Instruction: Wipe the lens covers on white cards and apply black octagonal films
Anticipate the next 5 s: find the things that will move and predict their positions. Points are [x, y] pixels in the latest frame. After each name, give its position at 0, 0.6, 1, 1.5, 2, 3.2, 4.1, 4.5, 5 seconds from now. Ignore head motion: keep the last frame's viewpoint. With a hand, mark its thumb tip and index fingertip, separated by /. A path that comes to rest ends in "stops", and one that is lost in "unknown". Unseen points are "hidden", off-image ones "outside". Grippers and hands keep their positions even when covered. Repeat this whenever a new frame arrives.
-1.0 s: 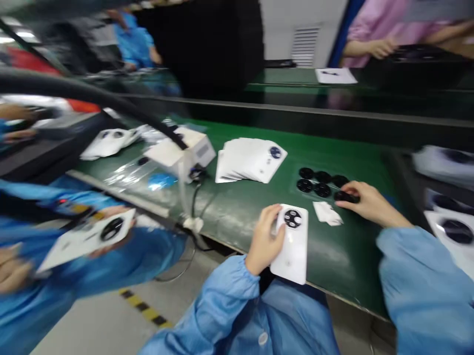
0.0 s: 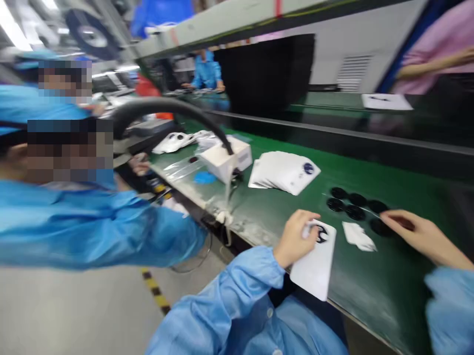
black octagonal film: [382, 228] [378, 229] [391, 229] [385, 208] [315, 184] [320, 221] [321, 226] stops
left hand: [325, 228]/[323, 219] [382, 229]/[374, 217] [393, 232]/[388, 219] [388, 217]/[386, 203] [316, 181]/[320, 176] [318, 231]/[324, 206] [317, 237]/[332, 212] stops

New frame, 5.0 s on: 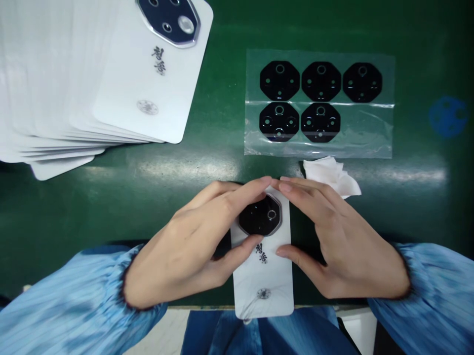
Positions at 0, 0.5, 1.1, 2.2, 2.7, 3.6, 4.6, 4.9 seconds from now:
black octagonal film: [260, 214] [262, 213] [262, 213] [260, 214] [263, 214] [269, 220] stops
left hand: [260, 242]/[283, 176] [263, 242]/[285, 175] [261, 233]/[279, 174] [262, 231]/[275, 171] [264, 240]/[268, 172] [254, 238]/[283, 201] [260, 235]/[294, 185] [256, 234]/[282, 178]

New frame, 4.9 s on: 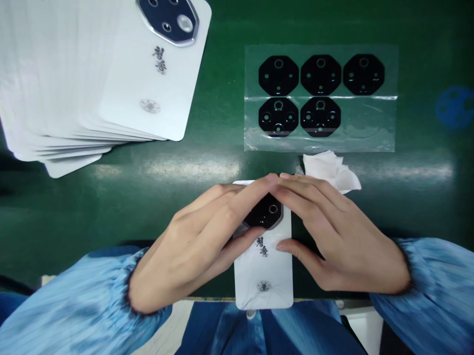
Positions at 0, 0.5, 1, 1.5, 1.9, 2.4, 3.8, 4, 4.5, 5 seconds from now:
white phone back card with camera ring: [263, 246] [263, 246] [263, 246] [263, 246] [263, 246] [250, 251] [241, 278] [241, 280] [241, 273] [236, 284]
black octagonal film: [265, 211] [264, 211] [264, 211] [263, 212] [264, 206] [259, 208] [260, 224] [261, 226] [257, 221] [255, 226]
left hand: [256, 228]/[279, 172] [259, 235]/[272, 165] [257, 230]/[268, 166] [256, 229]/[266, 167] [257, 231]/[258, 164] [257, 241]/[247, 168] [243, 228]/[245, 178] [241, 229]/[248, 178] [259, 244]/[242, 186] [241, 222]/[241, 189]
right hand: [277, 241]/[270, 186] [276, 238]/[269, 187] [277, 238]/[269, 188] [278, 239]/[271, 192] [293, 235]/[257, 217] [271, 226]/[248, 208] [283, 223]/[268, 184] [283, 223]/[269, 184] [266, 238]/[260, 187] [273, 221]/[259, 187]

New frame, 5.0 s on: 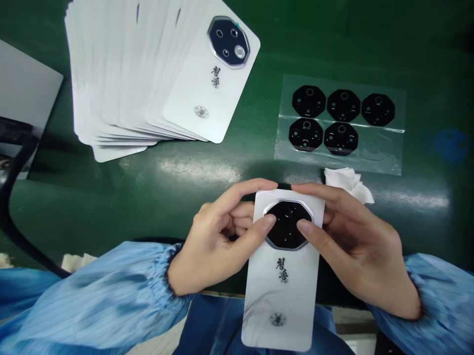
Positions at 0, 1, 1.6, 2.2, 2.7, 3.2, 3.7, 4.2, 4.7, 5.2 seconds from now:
white phone back card with camera ring: [284, 266] [287, 270] [289, 267] outside outside outside outside outside stops
black octagonal film: [288, 224] [288, 227] [291, 228] outside outside outside outside outside stops
white phone back card with camera ring: [214, 76] [214, 76] [214, 76] [214, 76] [214, 76] [214, 76] [214, 76] [215, 76] [274, 215] [269, 240]
blue protective film: [228, 41] [228, 41] [228, 41] [228, 41] [228, 41] [228, 41] [228, 41] [235, 33] [283, 153] [266, 192]
left hand: [274, 220]/[278, 191] [270, 220]/[280, 191] [268, 222]/[279, 193] [270, 219]/[262, 189] [282, 234]/[269, 211] [292, 253]/[268, 210] [265, 211]/[264, 195] [223, 44]/[199, 20] [253, 191]/[231, 133] [274, 180]/[267, 169]
right hand: [300, 223]/[294, 191] [307, 219]/[295, 192] [309, 220]/[298, 194] outside outside outside outside [339, 180]/[325, 163] [309, 224]/[347, 153] [272, 239]/[300, 191]

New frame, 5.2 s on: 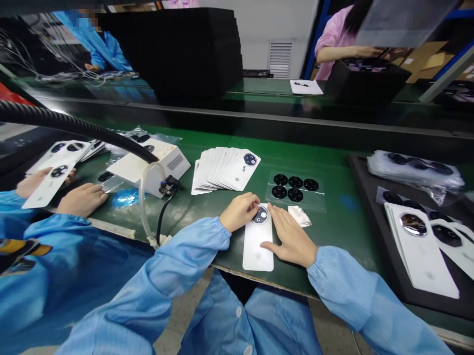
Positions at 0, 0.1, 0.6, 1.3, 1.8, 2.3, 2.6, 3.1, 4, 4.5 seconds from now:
blue protective film: [259, 214] [258, 214] [259, 214] [259, 214] [259, 214] [259, 214] [259, 214] [259, 214] [273, 222] [271, 211]
left hand: [263, 207]/[260, 204] [264, 207]/[261, 204] [263, 206]/[262, 202] [263, 211]/[262, 204] [264, 210]/[262, 203] [262, 208]/[261, 203] [263, 208]/[261, 202] [261, 218]/[260, 212] [264, 222]/[262, 215] [261, 230]/[256, 202]
right hand: [261, 243]/[269, 204] [261, 243]/[268, 205] [261, 243]/[267, 204] [260, 244]/[265, 198] [259, 244]/[264, 198] [260, 244]/[263, 199] [259, 244]/[263, 199] [258, 243]/[266, 198] [269, 215]/[271, 215] [268, 208]/[270, 206]

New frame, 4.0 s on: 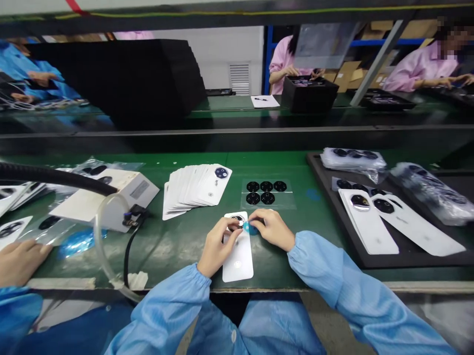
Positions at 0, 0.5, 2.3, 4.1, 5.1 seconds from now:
white phone back card with camera ring: [237, 248] [238, 246] [32, 346] [118, 335] [246, 199]
blue protective film: [250, 228] [248, 218] hidden hidden hidden
left hand: [241, 230]/[239, 223] [241, 238]/[232, 212] outside/[3, 332] [86, 325]/[106, 280] [237, 174]/[239, 149]

